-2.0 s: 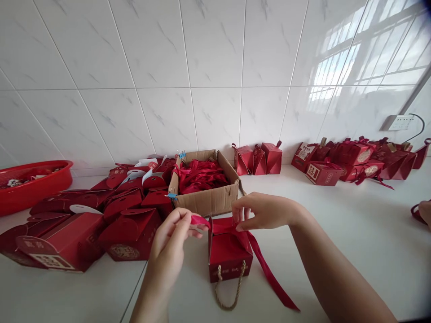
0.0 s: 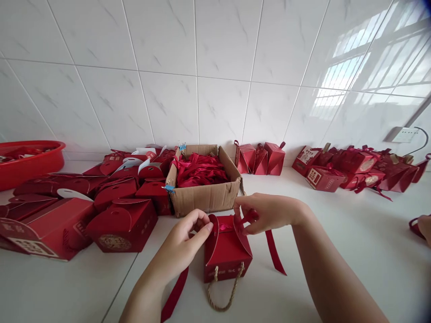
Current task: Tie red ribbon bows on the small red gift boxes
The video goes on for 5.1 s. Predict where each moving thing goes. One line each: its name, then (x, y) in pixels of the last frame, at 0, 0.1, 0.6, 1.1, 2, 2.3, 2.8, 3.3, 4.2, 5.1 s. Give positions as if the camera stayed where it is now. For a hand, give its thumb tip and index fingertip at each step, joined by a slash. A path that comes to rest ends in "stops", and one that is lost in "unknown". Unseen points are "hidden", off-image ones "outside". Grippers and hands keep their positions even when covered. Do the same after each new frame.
red satin ribbon: (226, 227) (225, 227) (226, 226) (226, 225) (226, 224) (227, 226) (228, 226) (236, 223) (219, 211) (225, 210)
left hand: (213, 222)/(210, 230) (213, 223)/(210, 229) (215, 224)/(210, 234) (206, 218)/(191, 236) (159, 214)/(154, 235) (146, 209)/(150, 210) (136, 212)/(138, 210) (177, 173)/(198, 164) (208, 152)/(211, 145) (212, 148)/(220, 139)
right hand: (248, 232)/(242, 221) (248, 227)/(242, 222) (243, 220)/(253, 227) (250, 222)/(261, 229) (278, 205)/(271, 205) (282, 196)/(284, 203) (275, 178)/(280, 189) (276, 174)/(271, 173) (257, 157)/(258, 161) (265, 143)/(265, 149)

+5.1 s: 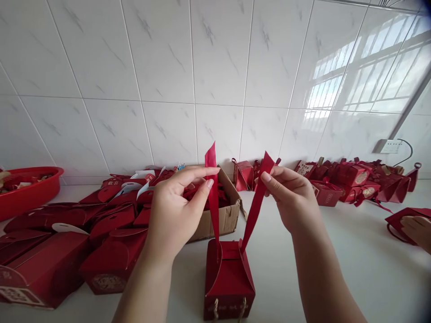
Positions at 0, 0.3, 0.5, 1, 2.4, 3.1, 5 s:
red satin ribbon: (230, 247) (232, 249) (232, 249) (241, 240) (240, 236) (244, 191) (255, 191)
left hand: (214, 182)/(221, 173) (224, 189)/(229, 173) (224, 188)/(230, 170) (221, 183)/(225, 164) (229, 183)/(230, 165) (244, 188)/(239, 175) unknown
right hand: (263, 175)/(264, 179) (266, 175)/(267, 178) (269, 176)/(271, 177) (273, 172)/(274, 171) (271, 168)/(270, 168) (256, 179)/(253, 182) (258, 179)/(257, 197)

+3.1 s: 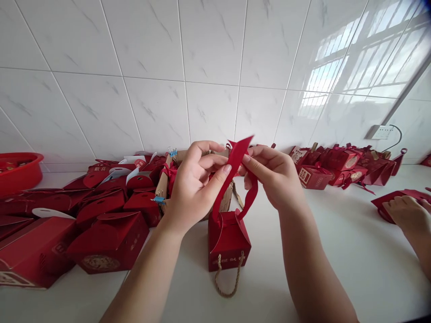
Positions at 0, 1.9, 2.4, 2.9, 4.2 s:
red satin ribbon: (232, 170) (244, 171) (246, 169) (241, 173) (224, 185)
right hand: (245, 157)/(243, 162) (248, 157)/(246, 176) (250, 157)/(242, 174) (248, 159)/(246, 176) (235, 183)/(254, 197)

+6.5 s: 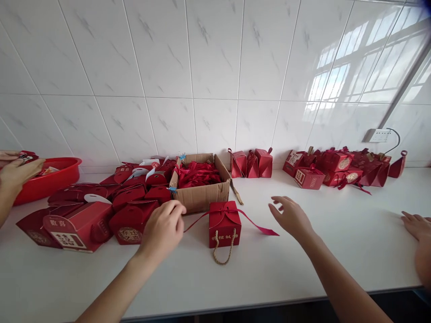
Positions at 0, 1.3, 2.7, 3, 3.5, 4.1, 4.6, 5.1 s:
red satin ribbon: (225, 212) (225, 212) (225, 214) (225, 213) (230, 212) (235, 203) (242, 199) (239, 202)
left hand: (179, 216)/(186, 216) (218, 208)/(213, 202) (216, 209)/(204, 221) (215, 210)/(202, 219) (219, 215)/(212, 214) (230, 197)/(228, 197) (239, 201)/(238, 203) (242, 203)/(240, 206)
right hand: (270, 205)/(268, 201) (231, 207)/(228, 197) (238, 208)/(251, 214) (240, 209)/(252, 216) (243, 208)/(240, 211) (240, 207)/(232, 197) (251, 196)/(252, 190) (246, 207)/(239, 190)

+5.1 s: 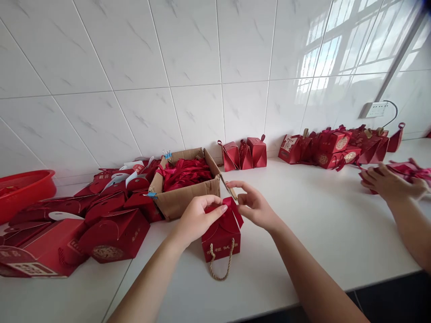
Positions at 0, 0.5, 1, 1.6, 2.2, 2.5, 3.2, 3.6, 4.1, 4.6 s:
red satin ribbon: (228, 203) (223, 201) (219, 207) (213, 214) (208, 217) (207, 217) (209, 221) (211, 219) (213, 220) (221, 194)
left hand: (230, 205)/(229, 207) (223, 199)/(215, 194) (213, 201)/(207, 200) (205, 214)/(196, 229) (202, 217)/(189, 230) (195, 222)/(183, 223) (199, 225)/(210, 225) (205, 222)/(216, 222) (214, 209)/(218, 212) (220, 188)/(220, 195)
right hand: (236, 207)/(227, 189) (226, 207)/(220, 207) (218, 211)/(221, 213) (218, 214)/(221, 221) (216, 214)/(215, 222) (216, 214)/(215, 222) (218, 213)/(214, 221) (217, 213)/(214, 221) (218, 218)/(212, 223) (216, 220)/(214, 225)

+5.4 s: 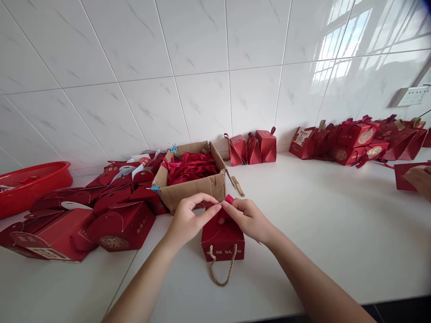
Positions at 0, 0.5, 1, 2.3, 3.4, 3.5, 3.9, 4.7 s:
small red gift box with rope handle: (223, 237) (223, 237) (223, 237) (223, 237) (217, 246) stops
red satin ribbon: (224, 203) (219, 209) (218, 210) (217, 214) (221, 221) (222, 223) (223, 220) (223, 225)
left hand: (221, 206)/(219, 208) (218, 212)/(217, 213) (217, 217)/(213, 220) (213, 215)/(213, 217) (215, 222)/(215, 226) (213, 224)/(214, 229) (211, 219)/(215, 224) (218, 225)/(214, 226)
right hand: (222, 202)/(221, 226) (219, 209)/(221, 225) (217, 212)/(220, 220) (217, 216)/(219, 227) (228, 214)/(227, 210) (233, 218)/(230, 213) (236, 212)/(233, 208) (222, 218)/(220, 210)

